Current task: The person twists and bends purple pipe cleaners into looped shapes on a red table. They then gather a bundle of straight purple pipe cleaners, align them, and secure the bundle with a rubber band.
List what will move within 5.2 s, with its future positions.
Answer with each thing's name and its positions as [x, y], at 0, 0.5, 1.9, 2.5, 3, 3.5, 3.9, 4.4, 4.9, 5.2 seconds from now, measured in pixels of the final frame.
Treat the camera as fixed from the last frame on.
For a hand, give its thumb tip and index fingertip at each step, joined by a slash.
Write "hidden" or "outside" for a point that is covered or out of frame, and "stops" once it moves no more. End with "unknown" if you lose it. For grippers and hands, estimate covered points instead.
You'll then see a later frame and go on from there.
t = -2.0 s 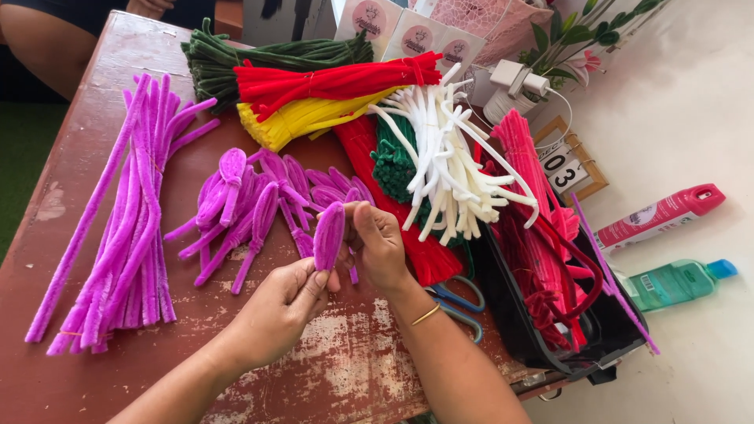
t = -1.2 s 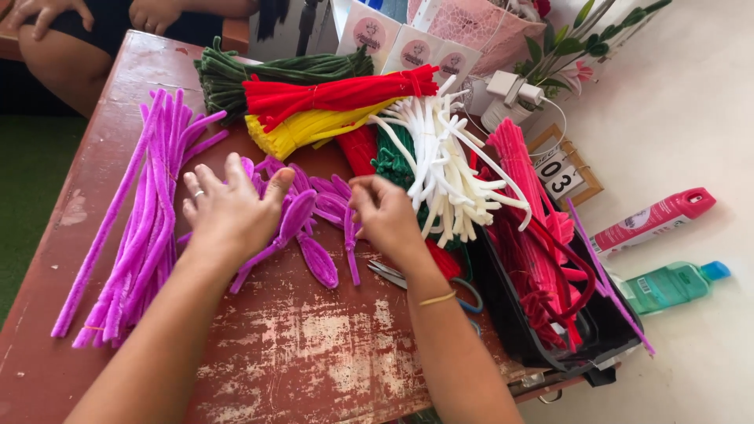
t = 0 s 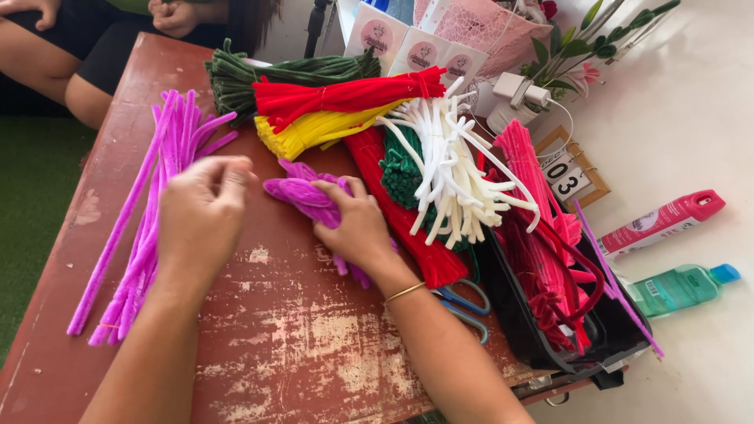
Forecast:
pile of looped purple pipe cleaners: [320, 206] [328, 192] stops
large bundle of purple pipe cleaners: [151, 212] [151, 212] [286, 196] [275, 193] [252, 187] [5, 157] [34, 147] [218, 172] [297, 178] [313, 182]
small bunch of purple pipe cleaners: hidden hidden hidden [321, 226] [310, 211] [270, 245] [279, 284] [286, 295] stops
orange rubber band: hidden hidden [279, 176] [272, 178] [256, 161] outside [18, 128] [181, 160] [292, 181] [310, 175]
left hand: [248, 161]/[259, 172] [232, 192]/[126, 153] [301, 204]/[288, 190] [286, 210]/[270, 192] [263, 195]/[259, 185] [17, 147]/[7, 151] [68, 130]/[43, 128] [246, 171]/[254, 185] [312, 201]/[258, 162] [301, 204]/[298, 186]
right hand: [317, 228]/[313, 186] [377, 178]/[371, 162] [312, 237]/[307, 232] [320, 227]/[305, 228] [330, 225]/[313, 229] [361, 273]/[358, 286] [323, 336]/[320, 282] [281, 284]/[275, 235] [302, 273]/[302, 253] [311, 263]/[320, 257]

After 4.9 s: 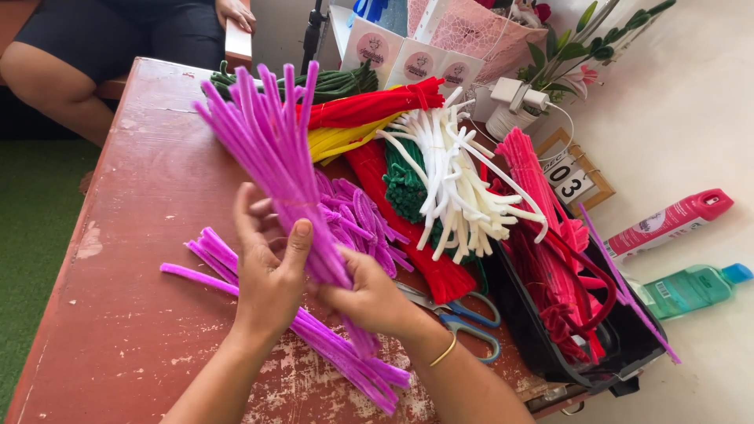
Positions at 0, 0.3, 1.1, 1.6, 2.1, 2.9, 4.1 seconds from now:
large bundle of purple pipe cleaners: [300, 206] [318, 209] [310, 217] [288, 212] [364, 179] [223, 202] outside
orange rubber band: [295, 203] [313, 195] [306, 208] [255, 220] hidden hidden [221, 215]
left hand: [316, 224]/[260, 186] [305, 226]/[301, 209] [296, 219]/[287, 201] [259, 214]/[252, 218] [65, 185]/[80, 174] [263, 194]/[275, 191] outside
right hand: [308, 295]/[308, 275] [317, 286]/[326, 280] [329, 297]/[316, 284] [338, 280]/[334, 280] [407, 265]/[396, 259] [327, 327]/[317, 305] [226, 195]/[185, 180]

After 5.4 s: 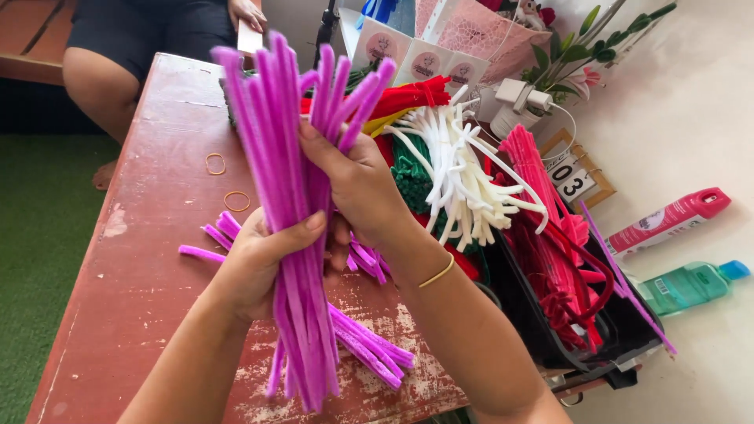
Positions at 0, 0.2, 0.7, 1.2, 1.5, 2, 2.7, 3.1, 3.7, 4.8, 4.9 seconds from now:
large bundle of purple pipe cleaners: [295, 224] [303, 236] [310, 253] [300, 247] [298, 250] [295, 254] [296, 258] [293, 256] [282, 251] [289, 259] [287, 259]
small bunch of purple pipe cleaners: hidden hidden hidden hidden hidden hidden hidden hidden [335, 232] [348, 262] [346, 261]
left hand: [327, 223]/[338, 224] [337, 218]/[341, 217] [348, 229]/[346, 238] [336, 222]/[327, 228] [334, 225]/[325, 231] [336, 232]/[326, 235] [336, 232]/[327, 238] [333, 229]/[324, 235] [316, 211]/[311, 221] [332, 229]/[325, 236] [330, 229]/[324, 235]
right hand: [299, 131]/[286, 146] [334, 148]/[319, 145] [355, 147]/[344, 174] [379, 152]/[373, 147] [374, 169]/[374, 162] [390, 158]/[368, 181] [391, 160]/[382, 151] [394, 162]/[385, 148] [408, 159]/[407, 144] [388, 162]/[393, 137] [388, 162]/[391, 139]

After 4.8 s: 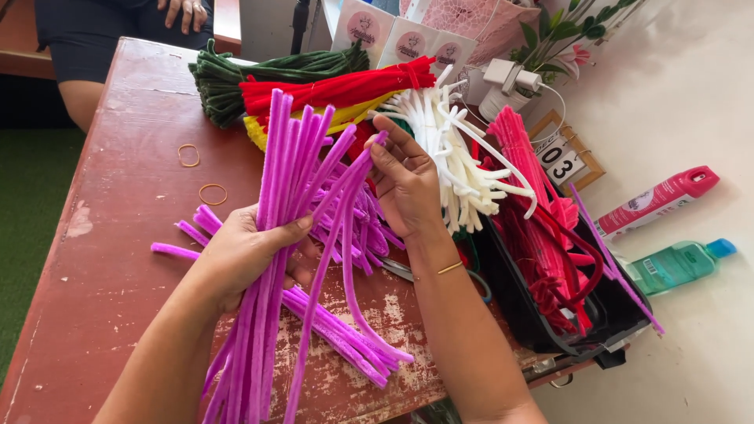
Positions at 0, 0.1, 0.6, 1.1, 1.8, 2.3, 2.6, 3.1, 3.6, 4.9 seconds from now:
large bundle of purple pipe cleaners: [269, 253] [267, 253] [270, 252] [273, 253] [270, 250] [270, 251] [271, 254] [272, 257] [264, 253] [78, 205]
small bunch of purple pipe cleaners: [333, 253] [331, 253] [338, 253] [343, 260] [344, 259] [338, 260] [344, 260] [339, 261] [340, 256] [396, 243]
left hand: [313, 219]/[307, 227] [312, 220]/[306, 227] [313, 220]/[307, 230] [315, 225]/[309, 236] [310, 227]/[307, 236] [308, 227]/[302, 242] [311, 232]/[303, 247] [313, 237]/[306, 250] [308, 233]/[300, 247] [99, 145]/[117, 152]
right hand: [371, 148]/[376, 120] [372, 148]/[375, 123] [384, 141]/[379, 130] [362, 147]/[360, 133] [354, 157]/[351, 141] [370, 150]/[366, 145] [371, 146]/[370, 144] [358, 151]/[359, 147] [369, 147]/[365, 140] [475, 89]/[464, 83]

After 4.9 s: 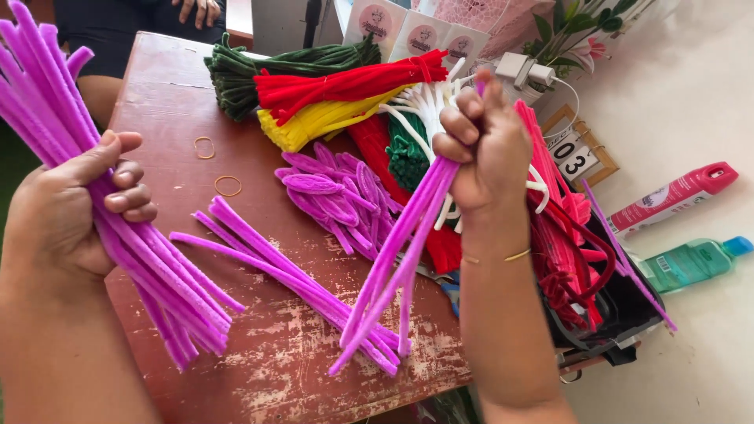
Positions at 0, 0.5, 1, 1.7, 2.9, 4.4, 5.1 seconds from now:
large bundle of purple pipe cleaners: [100, 194] [175, 205] [174, 176] [125, 179] [258, 206] [267, 202] [248, 193]
small bunch of purple pipe cleaners: [406, 236] [343, 286] [340, 301] stops
left hand: [119, 136]/[136, 143] [174, 141]/[195, 150] [175, 140]/[172, 137] [97, 131]/[106, 118] [293, 193]/[290, 206] [294, 176]/[289, 201] [270, 166]/[279, 189]
right hand: [487, 81]/[476, 75] [250, 176]/[243, 180] [214, 235]/[215, 209] [313, 291]/[298, 276] [287, 105]/[295, 91] [292, 95]/[309, 71] [343, 47]/[357, 9]

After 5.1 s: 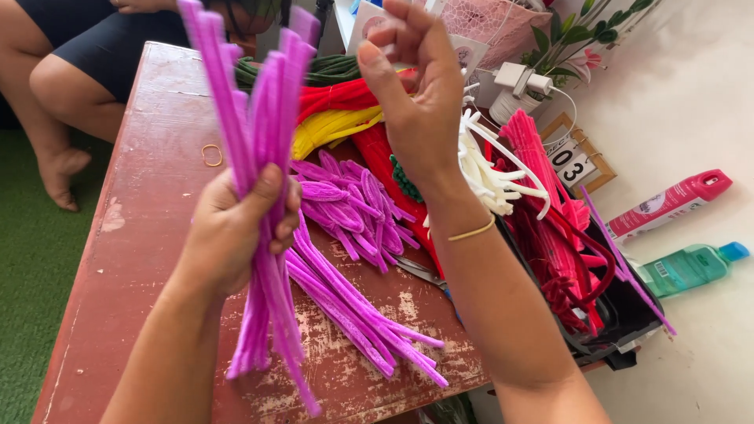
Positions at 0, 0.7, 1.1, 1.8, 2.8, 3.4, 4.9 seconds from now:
large bundle of purple pipe cleaners: [259, 200] [245, 200] [246, 202] [261, 208] [263, 209] [189, 203] [262, 233]
small bunch of purple pipe cleaners: hidden [304, 205] [312, 206] [314, 197] [408, 155] [366, 195] [351, 276]
left hand: [281, 174]/[289, 196] [259, 161]/[270, 147] [277, 172]/[260, 156] [300, 175]/[281, 167] [298, 175]/[287, 169] [191, 137]/[206, 147] [286, 186]/[327, 190]
right hand: [354, 62]/[367, 26] [328, 239]/[325, 255] [337, 224]/[325, 236] [318, 225]/[313, 245] [389, 164]/[379, 174] [352, 210]/[353, 220] [333, 84]/[322, 108]

